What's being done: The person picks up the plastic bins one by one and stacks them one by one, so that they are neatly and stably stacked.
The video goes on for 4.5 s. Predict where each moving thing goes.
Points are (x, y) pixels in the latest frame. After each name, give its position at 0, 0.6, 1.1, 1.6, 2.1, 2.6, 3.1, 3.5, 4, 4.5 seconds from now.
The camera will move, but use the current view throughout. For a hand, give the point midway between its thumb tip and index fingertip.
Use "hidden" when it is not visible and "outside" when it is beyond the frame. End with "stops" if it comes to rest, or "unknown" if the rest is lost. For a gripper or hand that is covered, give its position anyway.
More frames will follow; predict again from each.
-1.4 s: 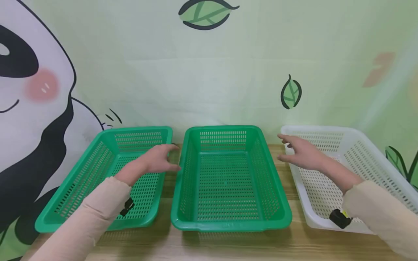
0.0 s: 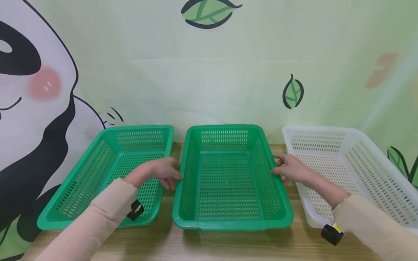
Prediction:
green plastic basket: (229, 178) (228, 177) (223, 168) (217, 158) (216, 157) (207, 154) (188, 151) (174, 152) (163, 154) (148, 154)
left hand: (181, 167) (182, 168) (175, 158) (167, 148) (166, 145) (158, 144) (139, 142) (127, 143) (116, 143) (100, 144)
right hand: (265, 160) (266, 161) (263, 151) (260, 142) (262, 141) (257, 143) (239, 143) (227, 144) (214, 145) (201, 148)

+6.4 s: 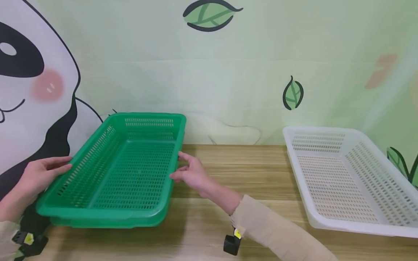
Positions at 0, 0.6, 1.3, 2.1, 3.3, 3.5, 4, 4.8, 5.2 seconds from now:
green plastic basket: (125, 167) (133, 170) (134, 174) (136, 176) (136, 179) (136, 178) (141, 178) (149, 175) (151, 174)
left hand: (81, 159) (90, 161) (92, 165) (93, 168) (96, 172) (97, 172) (101, 171) (109, 169) (113, 168)
right hand: (174, 160) (180, 162) (180, 165) (180, 168) (179, 175) (179, 175) (183, 174) (191, 173) (194, 172)

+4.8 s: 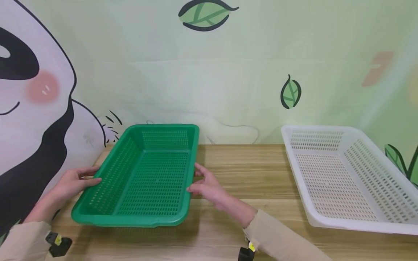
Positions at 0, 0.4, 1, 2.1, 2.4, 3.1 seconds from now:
green plastic basket: (148, 175) (150, 174) (155, 173) (165, 171) stops
left hand: (108, 170) (112, 169) (117, 168) (128, 166) (130, 165) (154, 141)
right hand: (190, 173) (193, 172) (198, 171) (208, 168) (209, 168) (231, 156)

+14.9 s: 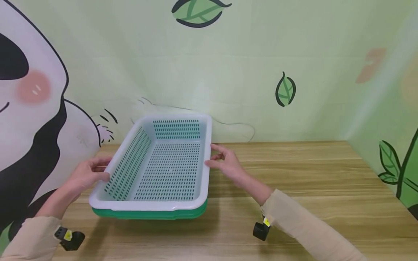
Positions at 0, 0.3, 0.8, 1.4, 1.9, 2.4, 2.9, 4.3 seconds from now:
green plastic basket: (152, 214) (152, 214) (152, 214) (152, 217) (155, 217) (161, 217) (166, 217) (186, 217)
white plastic basket: (162, 165) (162, 168) (162, 168) (162, 168) (164, 168) (169, 169) (173, 169) (191, 170)
left hand: (119, 164) (119, 164) (124, 162) (124, 163) (126, 164) (131, 164) (135, 165) (150, 165)
right hand: (205, 151) (205, 152) (204, 155) (202, 156) (205, 156) (210, 156) (214, 156) (231, 157)

